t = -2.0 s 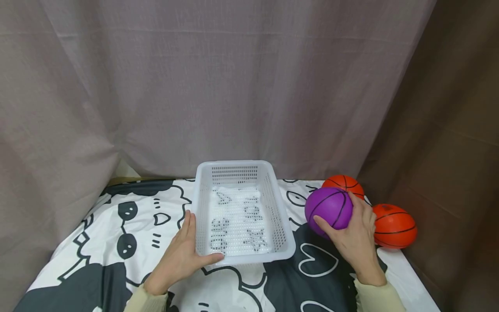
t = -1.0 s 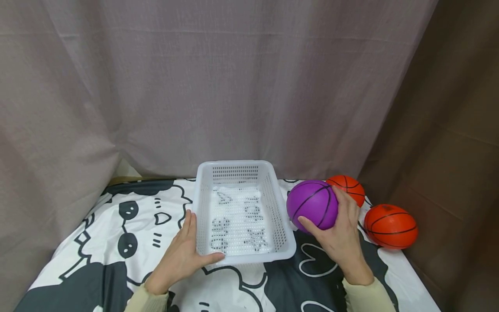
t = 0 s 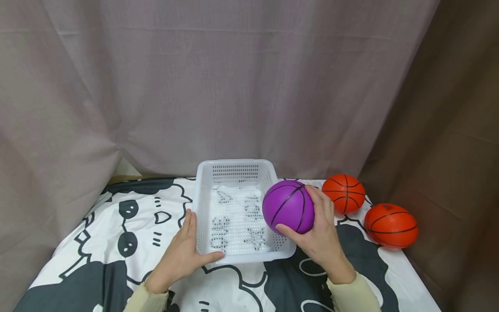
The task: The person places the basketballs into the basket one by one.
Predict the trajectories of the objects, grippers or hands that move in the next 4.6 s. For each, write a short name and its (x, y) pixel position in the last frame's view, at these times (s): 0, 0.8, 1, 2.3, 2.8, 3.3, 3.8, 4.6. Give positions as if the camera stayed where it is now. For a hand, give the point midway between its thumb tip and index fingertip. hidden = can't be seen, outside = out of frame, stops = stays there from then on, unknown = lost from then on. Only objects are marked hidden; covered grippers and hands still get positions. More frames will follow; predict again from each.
purple basketball: (288, 208) (268, 215) (266, 216) (256, 225) (245, 223) (251, 225) stops
right hand: (300, 206) (277, 214) (274, 215) (259, 223) (268, 213) (306, 200) (367, 192) (402, 207)

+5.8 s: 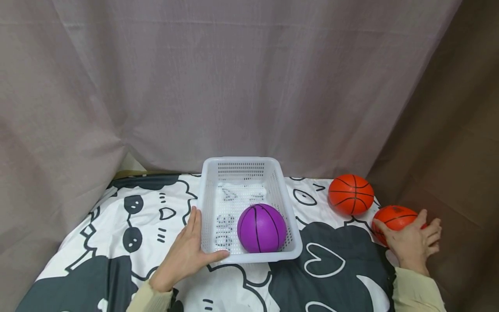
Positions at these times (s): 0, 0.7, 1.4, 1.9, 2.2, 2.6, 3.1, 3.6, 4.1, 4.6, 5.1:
orange basketball: (398, 227) (397, 227) (398, 227) (397, 217) (389, 206) (364, 199) (330, 186) (304, 179) (298, 180) (288, 180) (284, 179)
right hand: (409, 215) (405, 217) (411, 217) (409, 207) (400, 197) (373, 190) (340, 180) (313, 173) (304, 174) (294, 175) (286, 177)

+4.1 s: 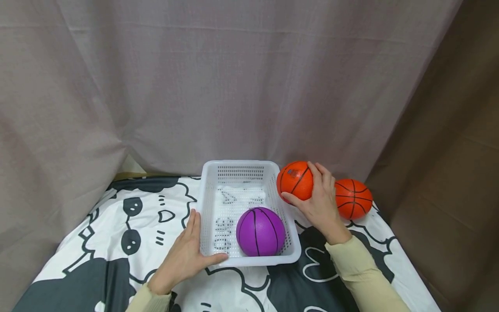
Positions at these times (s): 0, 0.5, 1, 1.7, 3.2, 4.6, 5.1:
orange basketball: (297, 183) (287, 183) (281, 182) (228, 205) stops
right hand: (304, 178) (293, 178) (285, 180) (320, 172) (364, 186) (355, 192) (350, 187)

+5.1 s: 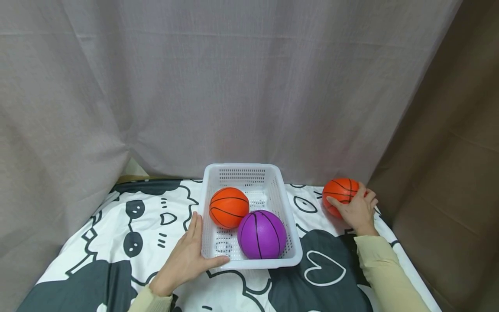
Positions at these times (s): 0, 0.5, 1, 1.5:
orange basketball: (344, 198) (333, 186) (317, 176) (296, 172)
right hand: (352, 190) (343, 178) (327, 170) (305, 166)

